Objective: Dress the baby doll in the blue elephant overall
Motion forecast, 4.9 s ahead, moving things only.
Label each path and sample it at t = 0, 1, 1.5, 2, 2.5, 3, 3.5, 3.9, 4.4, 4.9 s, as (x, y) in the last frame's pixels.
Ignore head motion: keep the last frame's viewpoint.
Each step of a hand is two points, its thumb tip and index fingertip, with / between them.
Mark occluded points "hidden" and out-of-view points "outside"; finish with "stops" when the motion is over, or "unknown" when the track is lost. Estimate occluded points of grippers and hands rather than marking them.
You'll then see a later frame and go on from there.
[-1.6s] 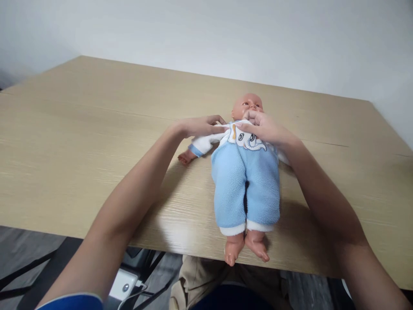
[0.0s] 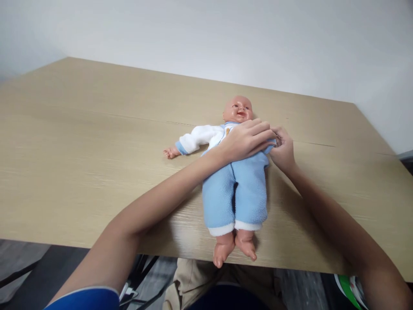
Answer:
left hand: (274, 143)/(272, 141) (256, 134)/(250, 135) (253, 130)/(253, 126) (255, 134)/(255, 131) (256, 134)/(255, 131) (230, 137)/(228, 131) (214, 146)/(207, 151) (213, 142)/(205, 143) (238, 142)/(237, 138) (271, 153)/(275, 134)

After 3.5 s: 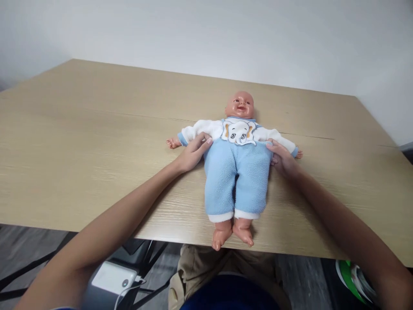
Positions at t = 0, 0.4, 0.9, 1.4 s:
left hand: (215, 140)/(209, 146) (214, 135)/(206, 137) (237, 135)/(237, 132) (271, 146)/(275, 128)
right hand: (263, 143)/(269, 150) (268, 149)/(274, 141) (284, 159)/(288, 142) (289, 150)/(295, 138)

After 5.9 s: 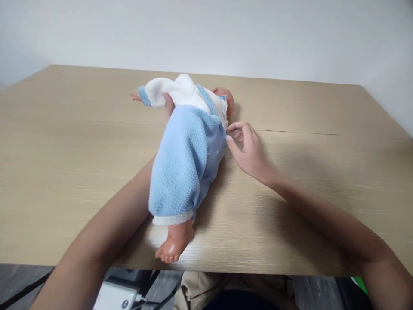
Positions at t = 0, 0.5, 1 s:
baby doll in blue elephant overall: hidden (211, 135) (224, 139)
right hand: (227, 138)/(227, 134) (230, 120)/(234, 133) (236, 116)/(241, 119)

